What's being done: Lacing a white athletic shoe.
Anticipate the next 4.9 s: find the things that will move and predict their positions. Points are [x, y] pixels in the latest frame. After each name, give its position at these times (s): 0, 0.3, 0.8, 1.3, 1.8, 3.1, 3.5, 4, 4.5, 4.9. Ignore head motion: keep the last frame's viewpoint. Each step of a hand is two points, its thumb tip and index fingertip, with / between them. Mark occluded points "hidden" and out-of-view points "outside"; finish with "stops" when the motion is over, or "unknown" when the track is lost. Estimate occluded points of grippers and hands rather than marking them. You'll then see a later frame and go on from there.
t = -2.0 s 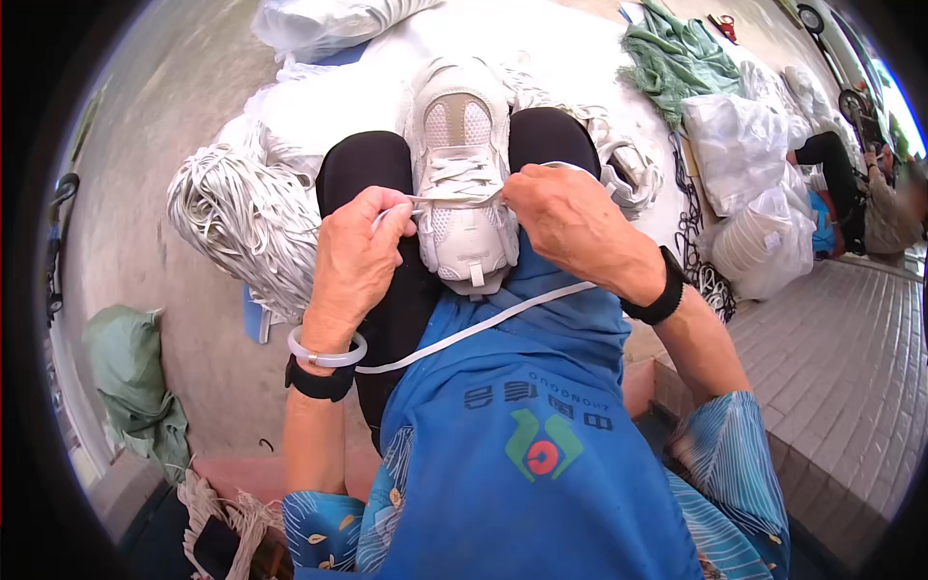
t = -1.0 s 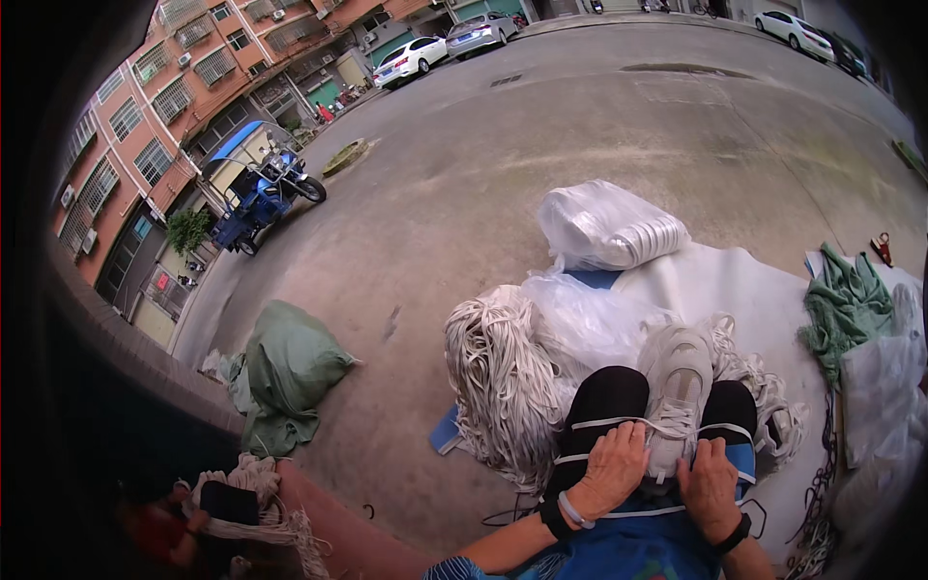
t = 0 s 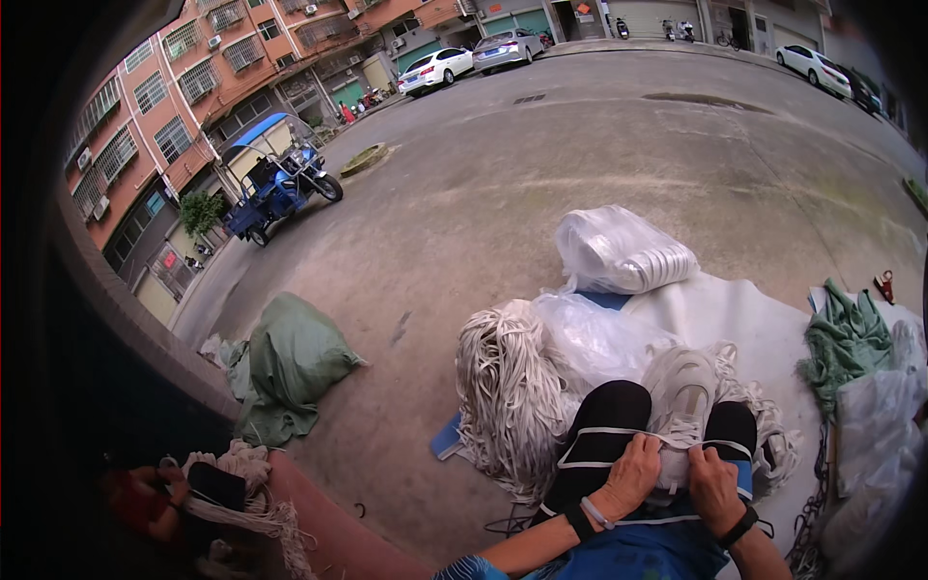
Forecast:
flat white shoelace: [677, 438] [677, 437] [680, 443] [663, 436] [663, 432] [675, 446] [690, 472] [683, 459] [668, 459] [669, 459]
left hand: [655, 455]/[654, 439] [654, 458]/[653, 437] [653, 458]/[652, 438] [650, 449]/[651, 437] [648, 442]/[647, 435] [696, 517]/[685, 532] outside [653, 466]/[665, 497] [659, 462]/[677, 481] [651, 471]/[643, 487]
right hand: [695, 471]/[694, 461] [693, 467]/[694, 458] [654, 493]/[654, 489] [664, 453]/[669, 443] [655, 448]/[659, 447] [714, 474]/[690, 497] [709, 498]/[696, 507] [675, 547]/[660, 564] [615, 558]/[609, 563] [686, 476]/[688, 471]

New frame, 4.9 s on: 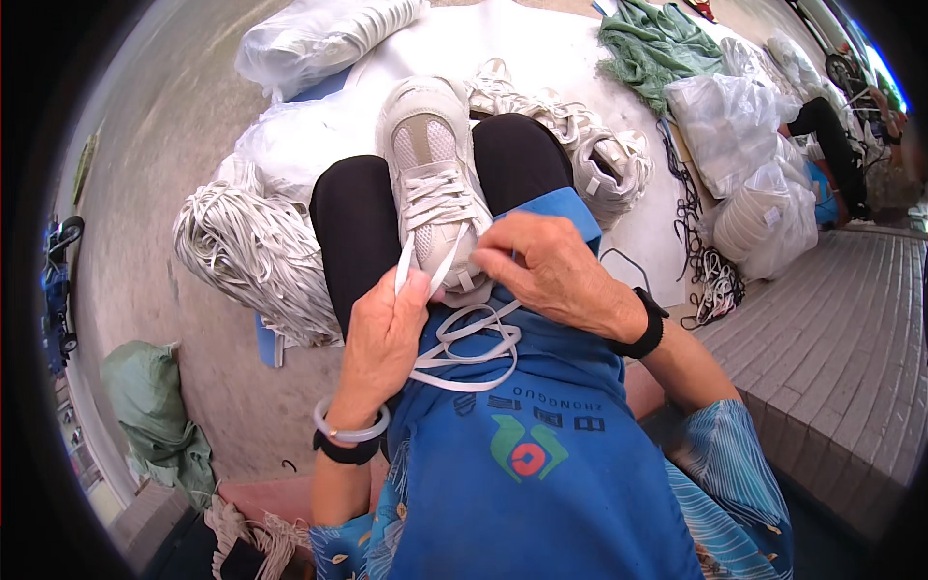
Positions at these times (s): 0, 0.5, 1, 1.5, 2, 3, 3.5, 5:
flat white shoelace: [442, 239] [445, 237] [447, 234] [445, 235] [448, 240] [434, 240] [449, 278] [447, 229]
left hand: [422, 273]/[434, 295] [416, 251]/[413, 244] [414, 219]/[406, 210] [414, 216]/[421, 234] [400, 237]/[400, 228] [423, 279]/[419, 316] [363, 293]/[402, 312] [278, 305]/[298, 285]
right hand: [483, 252]/[485, 240] [468, 270]/[458, 292] [460, 276]/[454, 294] [463, 279]/[458, 303] [492, 296]/[493, 315] [487, 260]/[460, 223] [543, 342]/[533, 332] [509, 265]/[490, 276]

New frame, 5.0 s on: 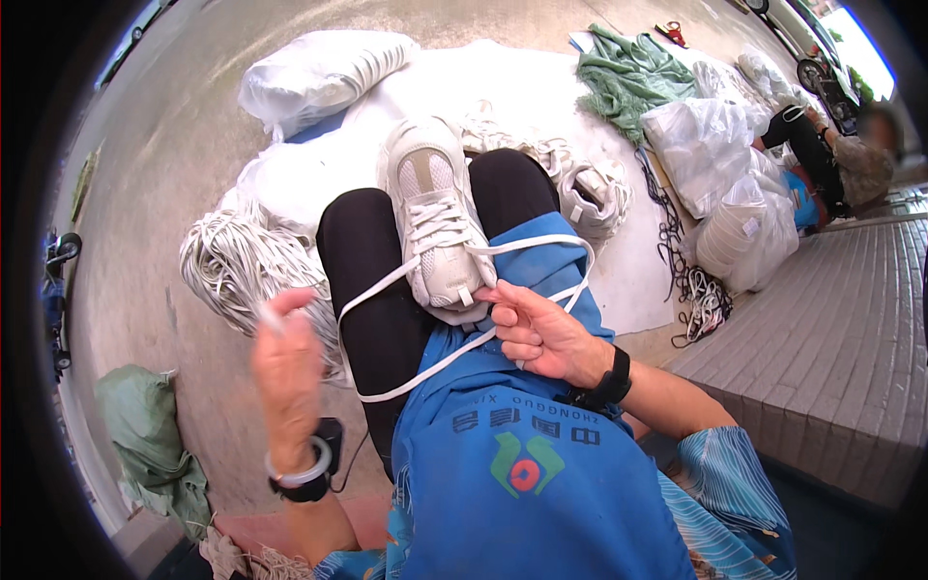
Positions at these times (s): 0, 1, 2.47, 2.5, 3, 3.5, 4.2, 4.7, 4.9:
left hand: [294, 314]/[311, 300] [422, 280]/[422, 272] [439, 273]/[437, 259] [440, 273]/[439, 257] [447, 265]/[440, 258] [440, 317]/[451, 320] [446, 296]/[466, 279] [445, 301]/[481, 310] [455, 299]/[489, 324]
right hand: [502, 285]/[485, 295] [452, 292]/[465, 325] [465, 293]/[476, 321] [465, 293]/[475, 320] [465, 293]/[477, 319] [496, 281]/[499, 282] [470, 262]/[466, 244] [488, 258]/[483, 248] [557, 284]/[550, 280]

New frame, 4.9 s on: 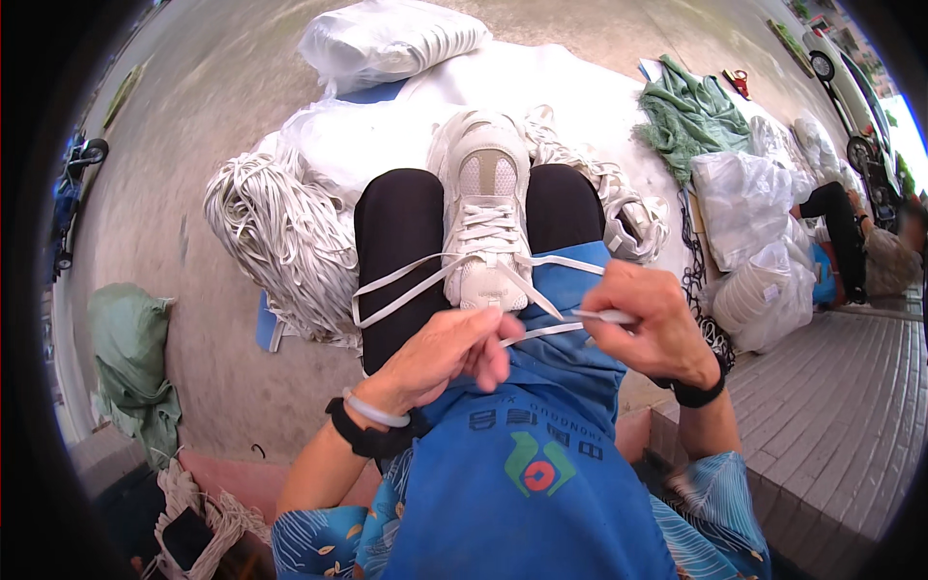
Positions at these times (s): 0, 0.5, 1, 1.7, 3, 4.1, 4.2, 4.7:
flat white shoelace: [490, 257] [507, 264] [507, 270] [489, 253] [474, 244] [484, 246] [484, 247] [494, 253]
left hand: [492, 307]/[517, 337] [673, 453]/[659, 460] [613, 412]/[595, 421] [455, 269]/[456, 251] [461, 274]/[449, 262] [479, 266]/[478, 260] [476, 264]/[474, 263] [458, 249]/[449, 279]
right hand: [598, 318]/[593, 314] [537, 274]/[532, 295] [673, 401]/[664, 391] [518, 294]/[518, 282] [500, 235]/[498, 226] [501, 247]/[483, 245] [501, 246]/[487, 243] [537, 280]/[534, 258]

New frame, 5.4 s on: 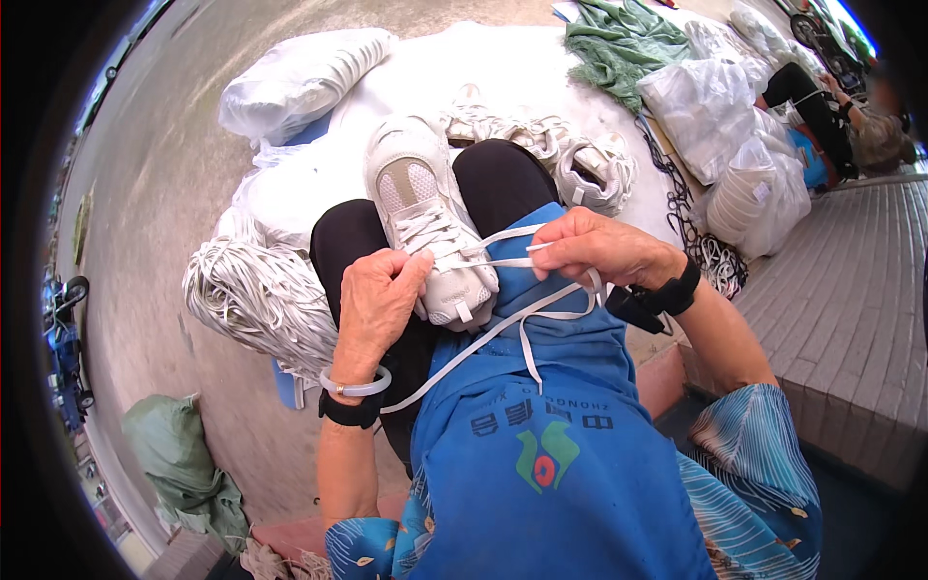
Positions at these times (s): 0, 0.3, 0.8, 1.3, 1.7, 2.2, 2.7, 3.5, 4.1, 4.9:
flat white shoelace: [457, 261] [450, 260] [447, 257] [454, 260] [450, 259] [447, 261] [447, 260] [455, 255] [438, 254] [433, 252]
left hand: [425, 257]/[416, 290] [418, 259]/[412, 298] [410, 271]/[406, 278] [434, 248]/[416, 272] [423, 271]/[414, 268] [422, 281]/[410, 271] [424, 276]/[414, 271] [426, 312]/[440, 331] [432, 294]/[462, 288] [425, 266]/[460, 266]
right hand: [536, 258]/[546, 280] [504, 275]/[503, 273] [497, 252]/[502, 271] [564, 273]/[579, 284] [590, 226]/[600, 238] [487, 268]/[492, 258] [506, 269]/[516, 266] [555, 222]/[547, 225] [467, 247]/[469, 243] [463, 262]/[461, 254]

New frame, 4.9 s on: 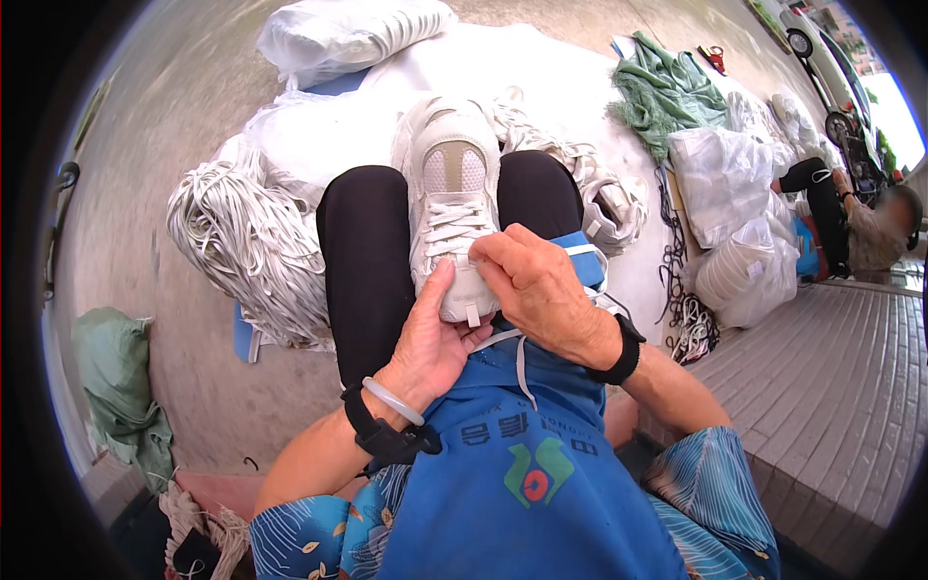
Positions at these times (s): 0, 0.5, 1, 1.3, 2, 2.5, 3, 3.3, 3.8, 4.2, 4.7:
white athletic shoe: [454, 210] [449, 213] [455, 175] [458, 176] [479, 178] [465, 217] stops
flat white shoelace: [458, 246] [449, 245] [442, 221] [441, 215] [459, 245] [461, 264] [467, 261] [467, 260] [473, 264] [470, 264] [465, 259]
left hand: [443, 258]/[473, 266] [448, 276]/[474, 277] [445, 295]/[463, 302] [447, 294]/[462, 302] [435, 323]/[442, 335] [165, 357]/[194, 395] [103, 418]/[121, 436] [99, 408]/[94, 385] [93, 420]/[77, 383] [264, 329]/[270, 291] [397, 296]/[402, 286]
right hand: [485, 265]/[486, 256] [473, 272]/[465, 258] [433, 264]/[438, 258] [434, 263]/[440, 258] [416, 262]/[421, 252] [452, 365]/[451, 348] [511, 285]/[510, 268] [568, 250]/[562, 244] [636, 207]/[614, 204] [552, 366]/[529, 357] [531, 311]/[529, 301]

